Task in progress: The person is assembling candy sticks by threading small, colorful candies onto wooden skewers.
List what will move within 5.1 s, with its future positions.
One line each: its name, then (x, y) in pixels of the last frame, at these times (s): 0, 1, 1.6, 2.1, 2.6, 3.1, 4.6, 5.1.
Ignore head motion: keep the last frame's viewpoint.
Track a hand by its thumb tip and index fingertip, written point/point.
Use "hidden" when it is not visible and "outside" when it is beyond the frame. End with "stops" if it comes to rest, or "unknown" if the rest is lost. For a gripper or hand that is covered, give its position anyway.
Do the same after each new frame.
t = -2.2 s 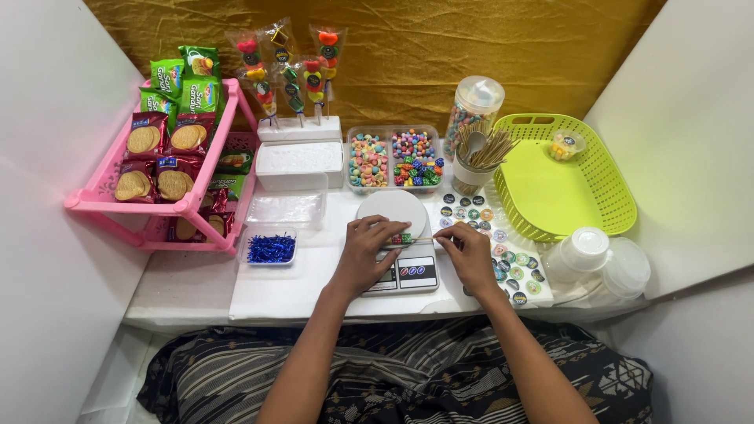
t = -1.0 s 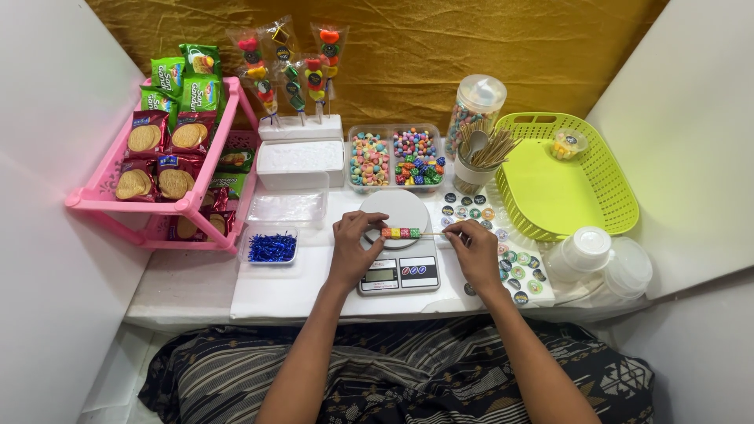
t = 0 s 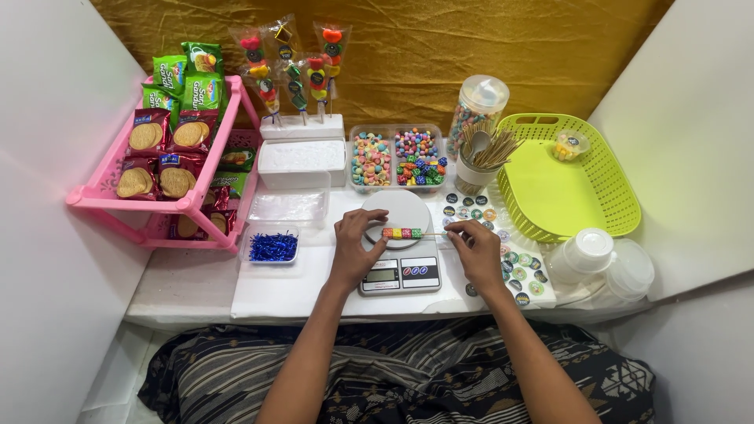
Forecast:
small clear plastic bag: hidden hidden hidden hidden (298, 201) (380, 268) (387, 284) (389, 288)
left hand: (387, 240)/(388, 212) (296, 205)/(289, 198) (291, 198)/(292, 199) (285, 198)/(289, 199) (300, 194)/(303, 194) (374, 274)/(373, 277) (374, 274)/(385, 269) (381, 306)/(395, 269)
right hand: (449, 235)/(444, 229) (453, 232)/(448, 225) (453, 232)/(448, 226) (454, 233)/(449, 226) (458, 228)/(455, 219) (386, 287)/(388, 257) (398, 279)/(401, 274) (393, 294)/(387, 295)

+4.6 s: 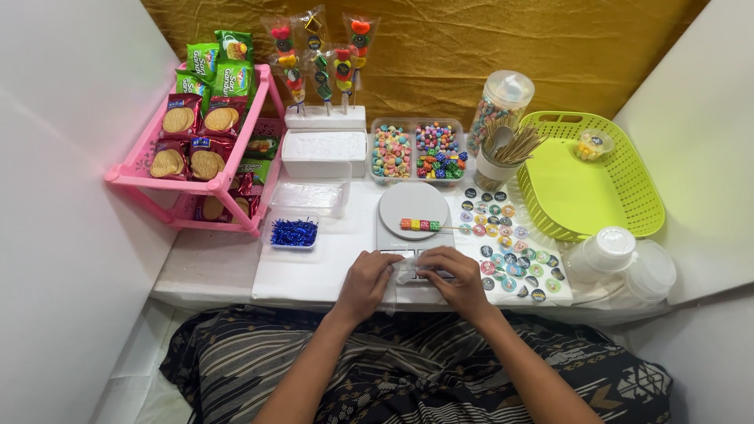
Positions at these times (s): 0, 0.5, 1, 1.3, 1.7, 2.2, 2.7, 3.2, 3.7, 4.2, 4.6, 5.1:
small clear plastic bag: (404, 273) (406, 277) (399, 258) (402, 262) (399, 266) (397, 263) (397, 255) (397, 257) (393, 251) (386, 241) (376, 241) (375, 241)
left hand: (391, 263)/(402, 259) (397, 294)/(412, 259) (392, 274)/(393, 241) (384, 257)/(390, 245) (382, 257)/(378, 230) (376, 247)/(375, 232) (375, 253)/(367, 223) (370, 245)/(369, 240) (365, 244)/(361, 247) (351, 238)/(347, 245) (343, 240)/(340, 245) (340, 242)/(338, 245)
right hand: (415, 269)/(418, 264) (409, 283)/(404, 284) (427, 262)/(410, 236) (425, 261)/(410, 251) (414, 274)/(400, 273) (412, 277)/(395, 264) (403, 281)/(392, 260) (413, 273)/(394, 255) (419, 265)/(404, 253) (437, 243)/(426, 238) (462, 227)/(457, 218) (468, 230)/(467, 218)

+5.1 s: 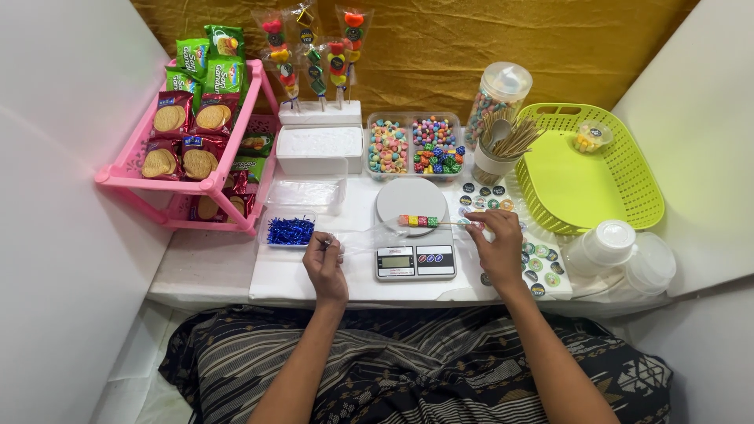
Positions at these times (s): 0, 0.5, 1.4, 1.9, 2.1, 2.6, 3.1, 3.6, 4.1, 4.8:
small clear plastic bag: (372, 240) (381, 245) (387, 251) (388, 243) (388, 242) (386, 240) (386, 239) (386, 239) (387, 239) (415, 229)
left hand: (337, 242)/(336, 245) (347, 243)/(345, 244) (400, 258)/(385, 235) (398, 253)/(379, 227) (393, 251)/(379, 230) (385, 246)/(375, 234) (381, 245)/(373, 234) (381, 245)/(373, 235) (385, 247)/(378, 235) (416, 228)/(421, 215)
right hand: (466, 227)/(465, 216) (418, 256)/(416, 244) (420, 250)/(417, 249) (416, 250)/(409, 247) (414, 252)/(406, 244) (452, 227)/(448, 214) (460, 228)/(458, 227) (467, 225)/(466, 224) stops

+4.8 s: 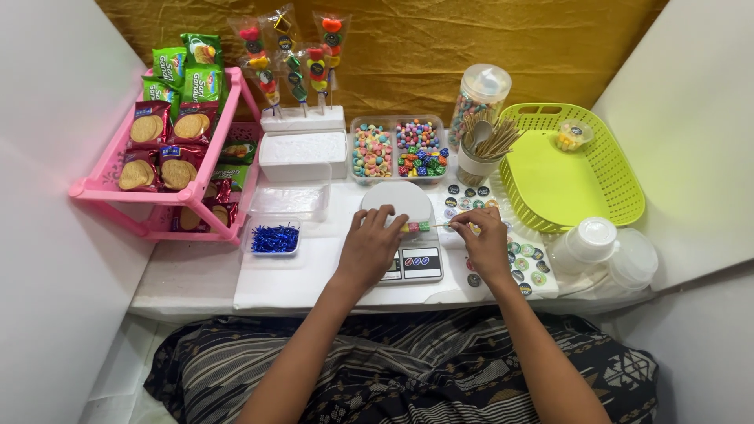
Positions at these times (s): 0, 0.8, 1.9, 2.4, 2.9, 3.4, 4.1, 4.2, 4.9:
wooden skewer with colorful cube candies: (418, 227) (414, 225) (408, 225) (401, 227) (400, 232) stops
left hand: (401, 230)/(406, 217) (371, 239)/(369, 221) (366, 236)/(371, 219) (373, 240)/(374, 219) (378, 240)/(379, 223) (376, 239)/(377, 229) (383, 246)/(380, 224) (382, 245)/(380, 227) (382, 243)/(380, 233)
right hand: (452, 224)/(451, 224) (453, 225)/(450, 219) (453, 225)/(448, 222) (447, 227)/(442, 227) (444, 228)/(440, 228) stops

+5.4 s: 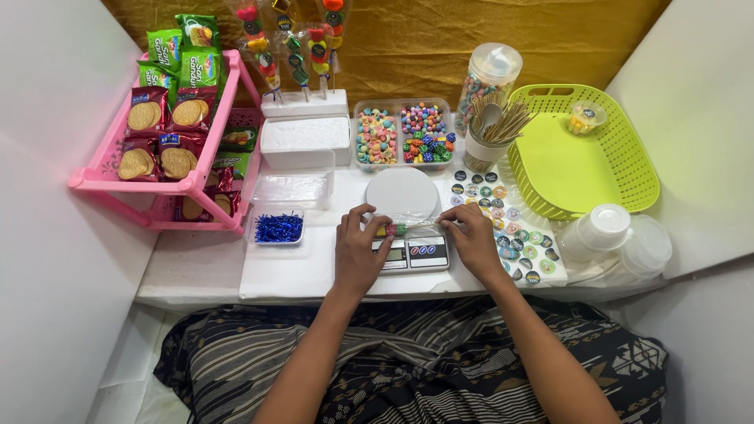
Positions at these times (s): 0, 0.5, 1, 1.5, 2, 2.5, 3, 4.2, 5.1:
wooden skewer with colorful cube candies: (397, 230) (396, 228) (394, 232) (395, 231) (402, 226) (408, 217) (408, 217) stops
left hand: (391, 236)/(390, 221) (390, 233)/(390, 224) (397, 240)/(396, 225) (395, 237)/(394, 226) (384, 230)/(378, 200) (374, 226)/(379, 220) (377, 229)/(375, 208) stops
right hand: (441, 222)/(438, 223) (442, 221)/(438, 222) (438, 226)/(436, 224) (438, 226)/(433, 226) (449, 221)/(445, 219) (458, 216)/(453, 212) (454, 218)/(449, 212) (450, 217)/(447, 215) (447, 221)/(444, 217)

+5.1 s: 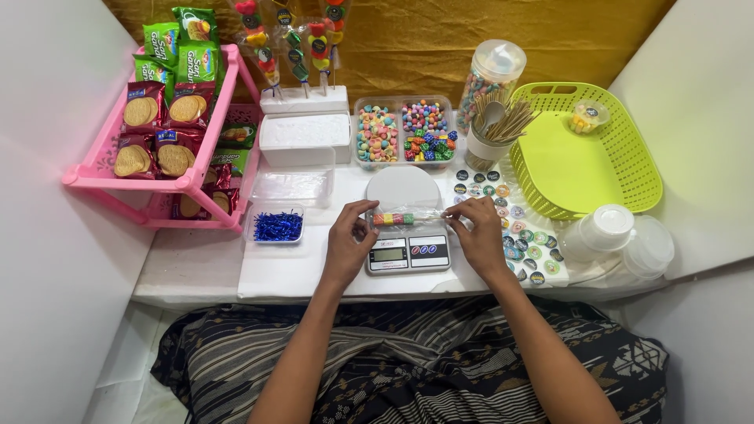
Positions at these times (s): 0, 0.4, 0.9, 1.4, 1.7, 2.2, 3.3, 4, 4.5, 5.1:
left hand: (376, 233)/(379, 203) (379, 229)/(380, 203) (397, 234)/(409, 206) (404, 238)/(415, 213) (404, 239)/(416, 214) (398, 237)/(412, 222) (377, 226)/(382, 218) (394, 238)/(405, 219) (397, 232)/(408, 221) (398, 235)/(410, 224)
right hand: (446, 219)/(443, 215) (446, 220)/(441, 213) (416, 235)/(409, 217) (428, 228)/(417, 224) (429, 229)/(421, 226) (428, 227)/(422, 226) (436, 223)/(428, 225) (432, 225)/(425, 227) (455, 212)/(448, 209) (446, 218)/(444, 216)

